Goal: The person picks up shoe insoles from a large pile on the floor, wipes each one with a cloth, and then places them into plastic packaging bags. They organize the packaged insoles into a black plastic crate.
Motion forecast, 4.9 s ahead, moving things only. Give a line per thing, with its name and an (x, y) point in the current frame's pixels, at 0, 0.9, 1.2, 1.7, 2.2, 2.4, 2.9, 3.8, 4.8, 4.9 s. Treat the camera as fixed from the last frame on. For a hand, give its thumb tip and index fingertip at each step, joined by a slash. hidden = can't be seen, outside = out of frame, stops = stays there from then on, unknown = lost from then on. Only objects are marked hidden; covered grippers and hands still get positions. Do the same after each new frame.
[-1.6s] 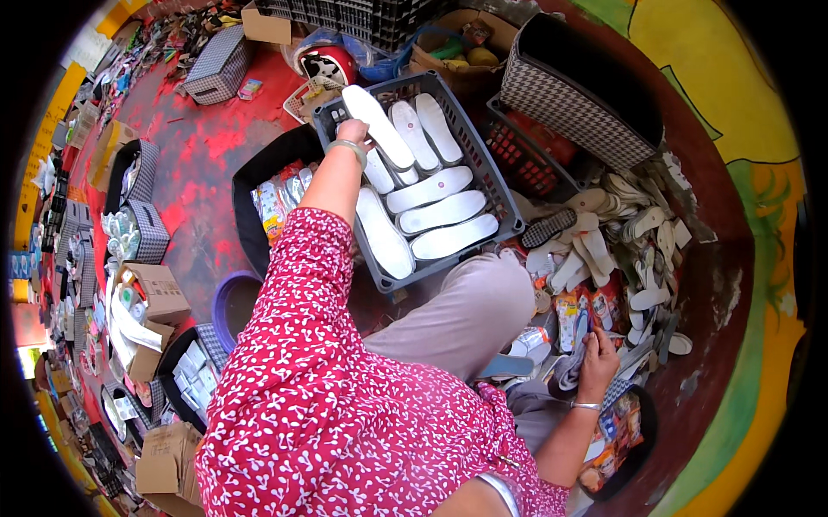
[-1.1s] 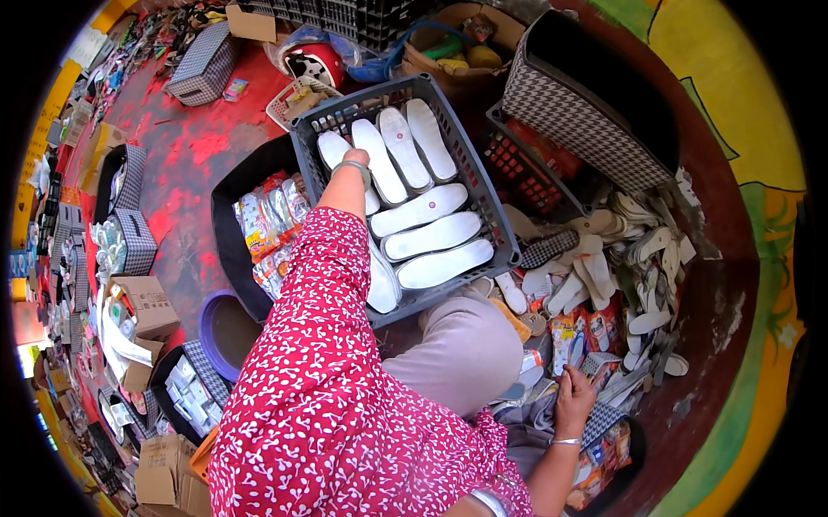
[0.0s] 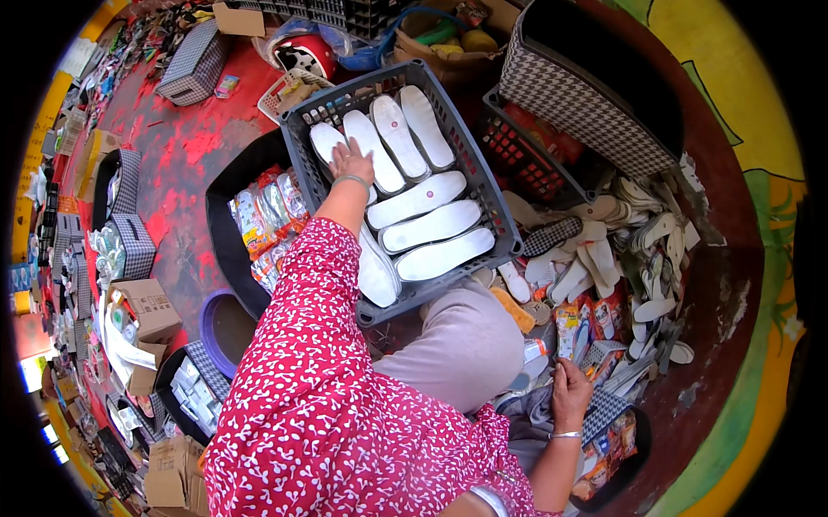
stack of white insoles with red sticker: hidden hidden hidden hidden hidden hidden hidden (578, 464) (589, 263) (577, 276)
gray cloth: (530, 414) (531, 416) (527, 417) (529, 419) (532, 410) (530, 415) (606, 498) (537, 465) (682, 439) (669, 421)
left hand: (371, 155)/(347, 138) (349, 153)/(334, 138) (383, 174)/(361, 143) (414, 152)/(404, 125) (417, 163)/(407, 137) (418, 164)/(414, 141) (436, 157)/(432, 164) (534, 401)/(537, 393) (652, 332)/(655, 338) (644, 335)/(643, 344)
right hand: (560, 368)/(561, 361) (559, 372)/(560, 366) (557, 375)/(557, 369) (558, 382)/(558, 377) (558, 375)/(559, 368) (560, 383)/(561, 375) (643, 506)/(650, 488) (561, 468)/(560, 464) (700, 461)/(709, 437) (680, 434)/(698, 408)

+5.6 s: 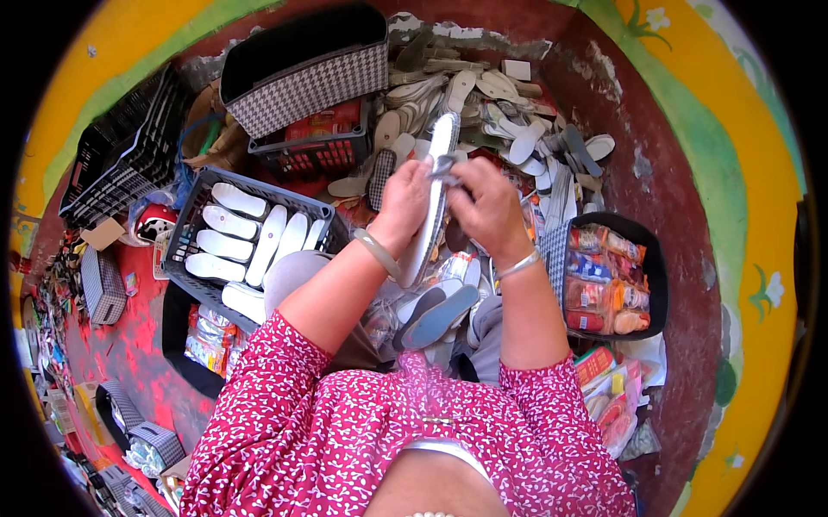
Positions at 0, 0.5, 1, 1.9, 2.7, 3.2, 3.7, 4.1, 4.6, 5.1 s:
stack of white insoles with red sticker: (431, 200) (463, 225) (432, 191) (464, 223) (389, 171) (370, 158) (380, 161) (389, 159) (383, 143) (391, 153)
gray cloth: (446, 174) (514, 151) (416, 213) (481, 176) (396, 236) (452, 255) (438, 263) (438, 267) (443, 256) (436, 251)
left hand: (429, 160)/(439, 169) (466, 194)/(468, 206) (425, 149)/(440, 161) (466, 187)/(476, 196) (370, 132)/(389, 145) (316, 116)/(367, 114) (318, 124)/(351, 110) (330, 119)/(384, 118) (340, 113)/(365, 114) (344, 118)/(372, 112)
right hand: (450, 187)/(452, 171) (517, 152)/(526, 151) (432, 219)/(439, 215) (485, 181)/(498, 178) (405, 260)/(400, 248) (441, 226)/(445, 224) (431, 232)/(418, 214) (435, 227)/(418, 220) (453, 195)/(429, 204) (450, 195)/(433, 208)

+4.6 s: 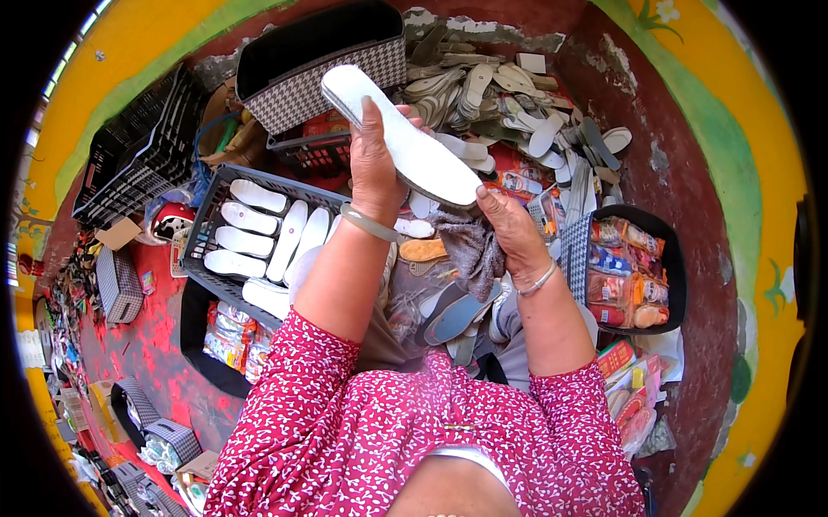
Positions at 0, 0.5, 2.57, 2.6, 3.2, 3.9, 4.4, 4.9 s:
stack of white insoles with red sticker: (402, 137) (410, 147) (455, 167) (453, 164) (429, 172) (454, 172) (497, 230) (485, 238)
gray cloth: (471, 248) (463, 242) (448, 207) (446, 209) (436, 229) (466, 192) (583, 173) (543, 179)
left hand: (365, 104)/(388, 106) (367, 110)/(395, 105) (441, 133)/(467, 147) (434, 128)/(464, 143) (423, 135)/(435, 143) (449, 130)/(471, 146) (502, 205)/(515, 211) (502, 215)/(508, 219)
right hand: (481, 186)/(455, 196) (477, 186)/(460, 200) (482, 217)/(472, 205) (480, 225)/(466, 214) (458, 253)/(442, 242) (488, 225)/(487, 198) (601, 172)/(609, 155) (569, 189)/(567, 173)

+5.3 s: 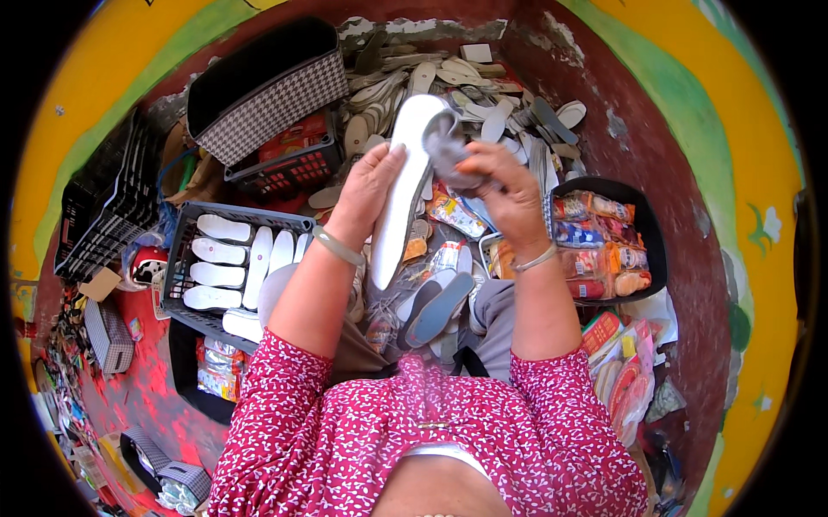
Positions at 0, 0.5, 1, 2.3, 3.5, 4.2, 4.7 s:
stack of white insoles with red sticker: (405, 190) (411, 201) (346, 159) (375, 157) (412, 180) (355, 145) (352, 145)
gray cloth: (450, 151) (439, 181) (425, 271) (476, 183) (434, 180) (412, 236) (404, 237)
left hand: (401, 146)/(416, 152) (406, 151)/(421, 151) (309, 142)/(328, 135) (359, 128)/(379, 131) (401, 155)/(408, 145) (331, 136)/(340, 124) (318, 137)/(337, 128)
right hand: (474, 182)/(464, 168) (443, 162)/(433, 150) (434, 256)/(418, 257) (506, 152)/(483, 124) (439, 182)/(424, 170) (400, 218)/(413, 187) (399, 199)/(401, 181)

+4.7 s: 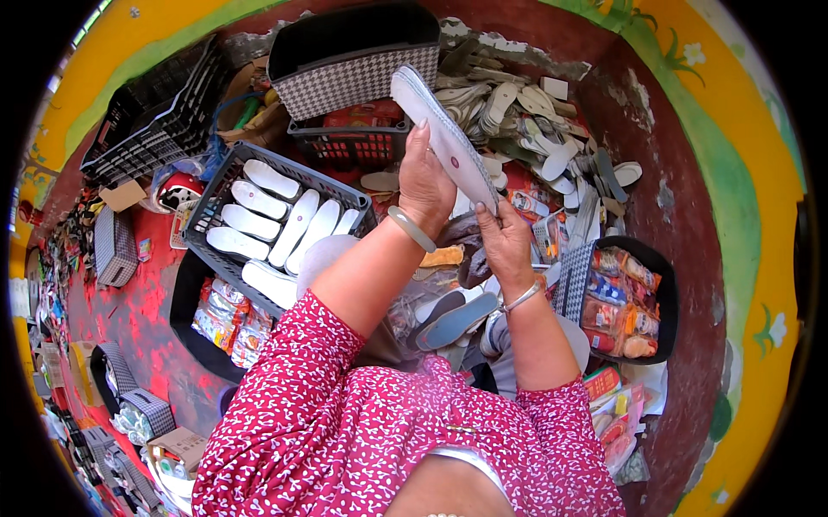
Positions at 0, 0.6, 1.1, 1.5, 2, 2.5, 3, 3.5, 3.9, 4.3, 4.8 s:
stack of white insoles with red sticker: (446, 141) (478, 194) (533, 177) (536, 179) (512, 194) (306, 137) (199, 234) (244, 222) (254, 221) (251, 223) (250, 208)
gray cloth: (468, 243) (480, 253) (504, 228) (513, 241) (516, 255) (509, 254) (489, 266) (474, 265) (469, 271) stops
left hand: (418, 122)/(434, 119) (428, 118)/(472, 135) (429, 127)/(459, 133) (483, 141)/(482, 132) (509, 191)/(500, 181) (300, 129)/(308, 115) (196, 236)/(196, 229) (237, 227)/(235, 224) (246, 228)/(245, 226) (242, 233)/(241, 232) (264, 221)/(239, 215)
right hand: (476, 206)/(479, 190) (498, 211)/(508, 172) (542, 198)/(541, 181) (539, 195)/(533, 185) (533, 196)/(524, 195) (535, 204)/(523, 194) (507, 214)/(497, 209) (486, 215)/(479, 214) (476, 218)/(470, 218) (474, 221)/(467, 222) (478, 225)/(473, 223)

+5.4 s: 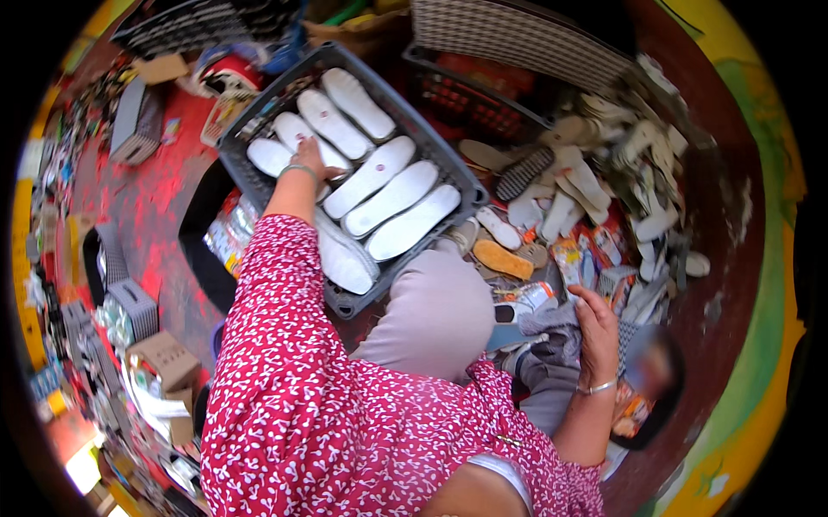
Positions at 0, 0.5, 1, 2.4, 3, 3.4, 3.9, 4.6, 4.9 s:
gray cloth: (554, 326) (613, 356) (636, 383) (628, 385) (628, 392) (628, 387) (622, 380) stops
black and white checked insole: (524, 172) (524, 172) (524, 172) (554, 220) (535, 253) (556, 249) stops
single white insole: hidden hidden hidden (548, 161) (548, 161) (548, 161) (531, 183) (516, 243) (516, 243)
left hand: (340, 173)/(310, 138) (347, 145)/(332, 133) (555, 155)/(543, 146) (531, 219)/(533, 217) (496, 248)/(495, 244) (513, 166)/(515, 150) (507, 181)/(514, 172) (521, 180)/(518, 164) (520, 181)/(521, 171)
right hand: (579, 303)/(570, 290) (657, 333)/(645, 330) (686, 380)/(680, 377) (670, 365)/(662, 363) (671, 373)/(663, 370) (670, 367)/(661, 367) (664, 358)/(654, 357) stops

